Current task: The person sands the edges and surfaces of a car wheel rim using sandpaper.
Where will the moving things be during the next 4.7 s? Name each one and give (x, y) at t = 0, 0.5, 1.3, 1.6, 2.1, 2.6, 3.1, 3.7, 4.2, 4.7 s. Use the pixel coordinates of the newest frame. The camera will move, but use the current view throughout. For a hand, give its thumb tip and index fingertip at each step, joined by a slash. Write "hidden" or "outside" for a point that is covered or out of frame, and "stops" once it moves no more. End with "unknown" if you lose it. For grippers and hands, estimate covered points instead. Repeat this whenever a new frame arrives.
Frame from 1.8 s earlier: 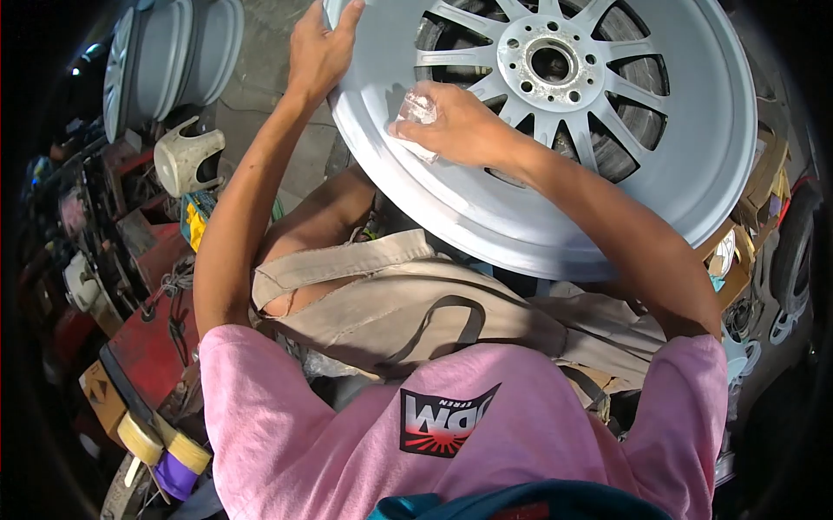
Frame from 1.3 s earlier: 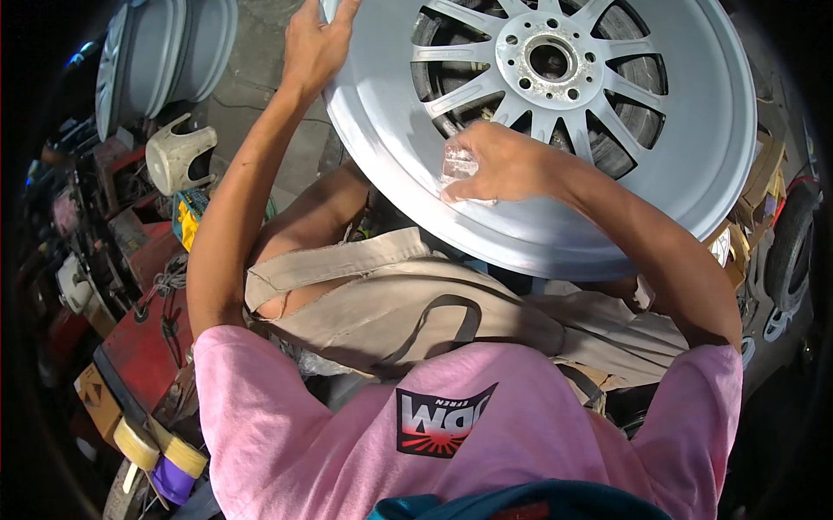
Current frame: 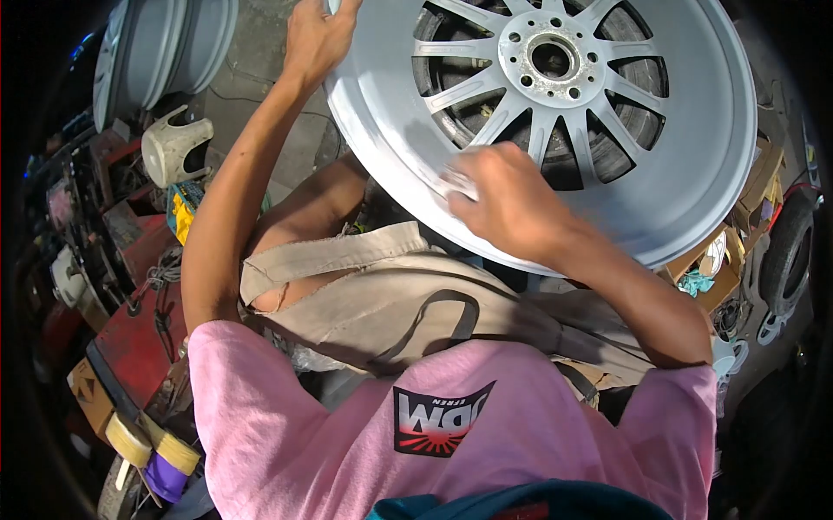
grey primed wheel rim: (545, 81) (545, 78) (544, 79) (545, 78) (546, 79) (549, 74) (555, 65) (557, 88) (559, 83) (559, 101)
dusty reddish-brown sandpaper: (459, 185) (489, 209) (442, 185) (439, 177) (424, 172) (395, 134) (422, 162) (663, 265) (689, 365) (694, 386)
left hand: outside outside outside outside outside outside outside (484, 241)/(424, 194) (332, 164)/(351, 117) (451, 243)/(461, 220)
right hand: (464, 200)/(467, 186) (487, 211)/(484, 201) (470, 199)/(459, 190) (464, 197)/(451, 190) (443, 188)/(433, 184) (406, 147)/(395, 128) (440, 179)/(425, 162) (660, 276)/(655, 249) (680, 369)/(683, 347) (688, 393)/(696, 370)

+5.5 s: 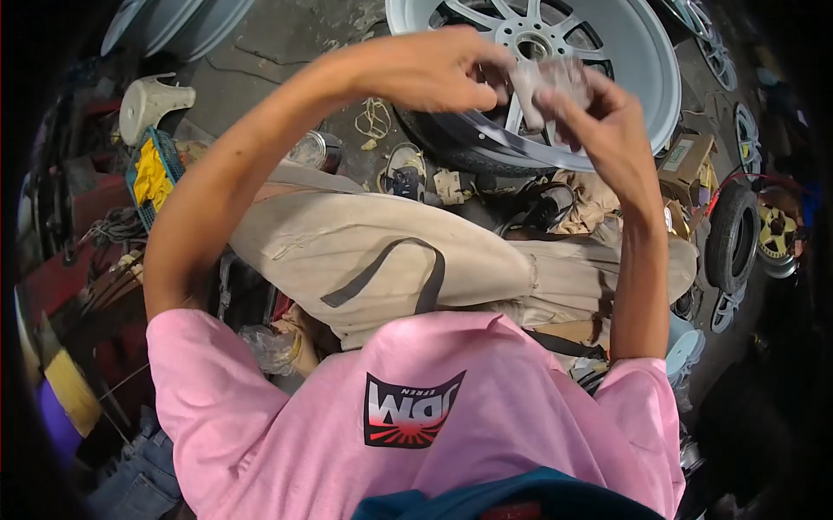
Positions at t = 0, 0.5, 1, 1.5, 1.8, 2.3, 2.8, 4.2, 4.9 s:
dusty reddish-brown sandpaper: (549, 88) (424, 33) (359, 51) hidden hidden hidden hidden hidden hidden
tan folded sandpaper: hidden hidden hidden hidden hidden hidden (631, 96) hidden (592, 146)
left hand: (490, 105)/(505, 95) (357, 66)/(362, 65) (348, 61)/(353, 50) (370, 221)/(371, 214) (391, 224)/(391, 219) (320, 159)/(322, 147) (621, 69)/(587, 94) unknown
right hand: (541, 103)/(535, 93) (446, 54)/(452, 54) (384, 52)/(390, 43) (418, 77)/(419, 50) (528, 119)/(516, 117) (561, 156)/(558, 128) (634, 124)/(630, 66) unknown

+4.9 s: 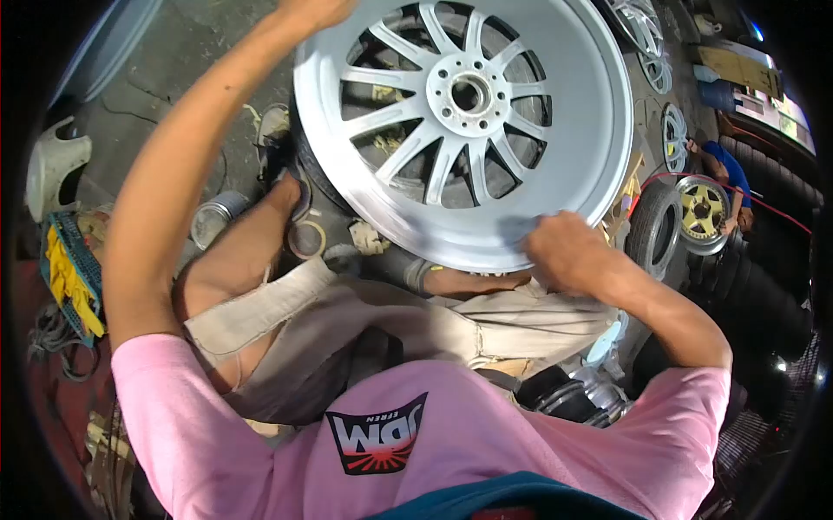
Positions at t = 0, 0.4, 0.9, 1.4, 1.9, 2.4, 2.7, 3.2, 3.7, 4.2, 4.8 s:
tan folded sandpaper: (531, 242) (506, 11) (358, 140) (477, 18) (445, 137) (509, 164) (527, 32) (386, 175) (378, 20) (350, 107) (568, 121)
right hand: (542, 249)/(547, 250) outside/(491, 0) (350, 120)/(367, 140) (475, 11)/(483, 26) (452, 134)/(449, 124) (516, 133)/(522, 148) (539, 63)/(525, 47) (407, 186)/(417, 201) (373, 24)/(370, 31) (363, 105)/(364, 111) (567, 140)/(559, 126)

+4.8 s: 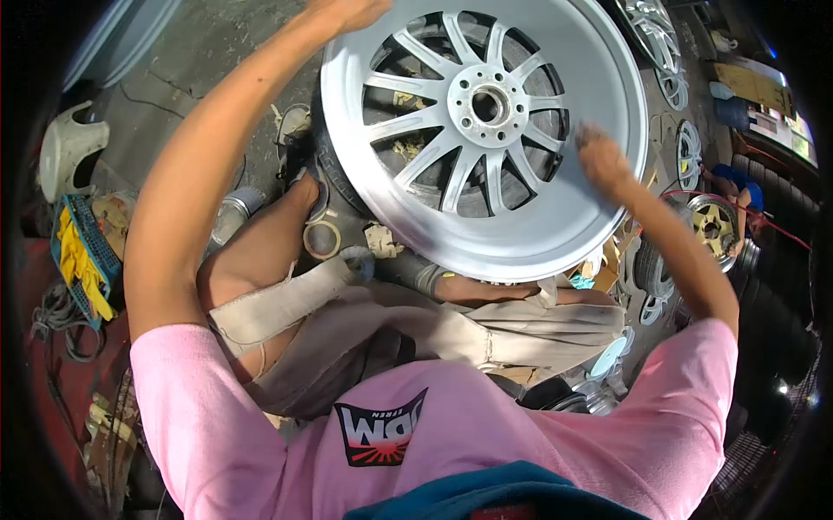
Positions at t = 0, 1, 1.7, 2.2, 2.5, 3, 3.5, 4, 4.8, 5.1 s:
grey primed wheel rim: (485, 117) (486, 113) (485, 112) (483, 115) (485, 113) (487, 112) (489, 112) (492, 111) (529, 141) (511, 124)
tan folded sandpaper: (584, 135) (461, 235) (379, 144) (382, 152) (422, 194) (426, 218) (444, 265) (353, 96) (639, 186) (591, 11)
left hand: outside outside outside outside outside outside outside outside (385, 272)/(396, 206) (374, 268)/(366, 198)
right hand: (583, 155)/(576, 140) (450, 241)/(451, 240) (402, 165)/(380, 147) (395, 162)/(398, 165) (428, 197)/(427, 198) (457, 227)/(427, 197) (469, 280)/(428, 244) (379, 153)/(346, 106) (630, 210)/(637, 178) (582, 16)/(588, 18)

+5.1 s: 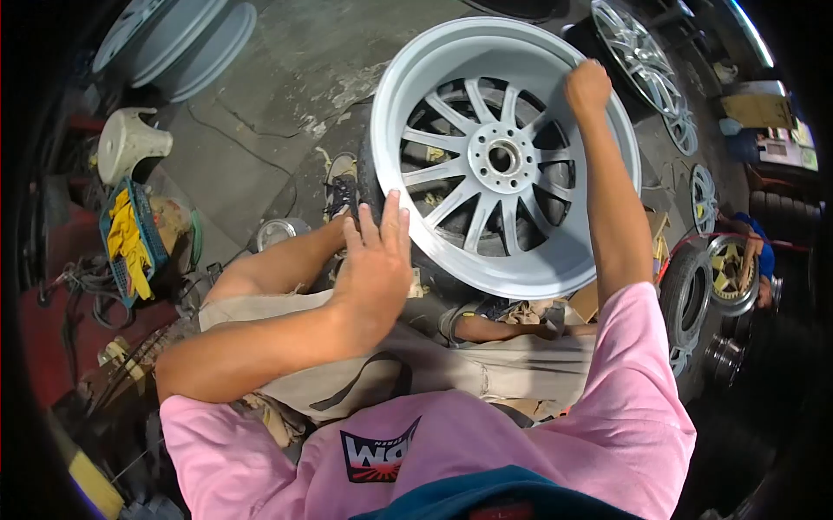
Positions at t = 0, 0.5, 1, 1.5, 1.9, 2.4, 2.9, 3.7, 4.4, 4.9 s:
grey primed wheel rim: (502, 157) (488, 153) (495, 150) (502, 159) (518, 164) (506, 157) (513, 161) (522, 117) (520, 177) (498, 147)
tan folded sandpaper: (579, 65) (434, 181) (517, 19) (526, 266) (507, 60) (651, 200) hidden hidden (601, 272) hidden
left hand: (398, 274)/(396, 214) (354, 301)/(342, 260) (408, 258)/(403, 202) (385, 226)/(383, 164) (379, 161)/(364, 118) (398, 70)/(382, 65) (419, 59)/(406, 33) outside (659, 142)/(640, 115) (398, 85)/(386, 95)
right hand: (573, 71)/(578, 72) (468, 204)/(422, 185) (522, 56)/(506, 23) (528, 266)/(527, 267) (523, 68)/(516, 53) (654, 195)/(650, 203) (624, 186)/(617, 197) (621, 174)/(615, 184) (633, 261)/(594, 262) (469, 292)/(482, 278)

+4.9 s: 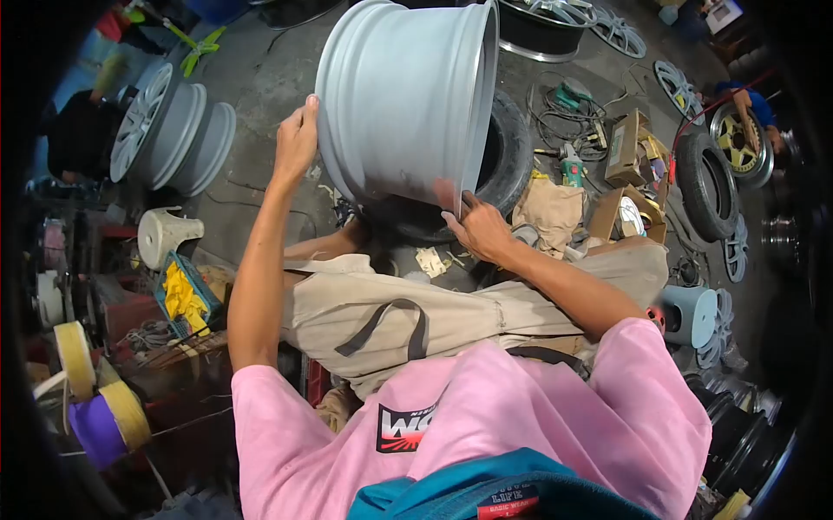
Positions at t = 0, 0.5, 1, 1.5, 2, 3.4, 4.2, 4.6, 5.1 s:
grey primed wheel rim: (409, 104) (406, 107) (458, 98) (468, 130) (448, 111) (422, 125) (459, 129) stops
dusty reddish-brown sandpaper: hidden hidden hidden hidden hidden hidden hidden (279, 235) (457, 174)
tan folded sandpaper: hidden hidden hidden (524, 66) (296, 101) hidden hidden hidden hidden
left hand: (314, 94)/(320, 108) (328, 110)/(319, 110) (382, 35)/(371, 28) (435, 47)/(413, 23) (275, 83)/(269, 91) (396, 318)/(392, 317) (342, 294)/(337, 298) (282, 249)/(285, 250) (430, 208)/(435, 163)
right hand: (446, 218)/(457, 208) (459, 208)/(472, 206) (531, 100)/(534, 107) (545, 67)/(549, 28) (509, 62)/(526, 56) (542, 88)/(544, 63) (531, 146)/(534, 152) (528, 229)/(532, 227) (499, 229)/(496, 213)

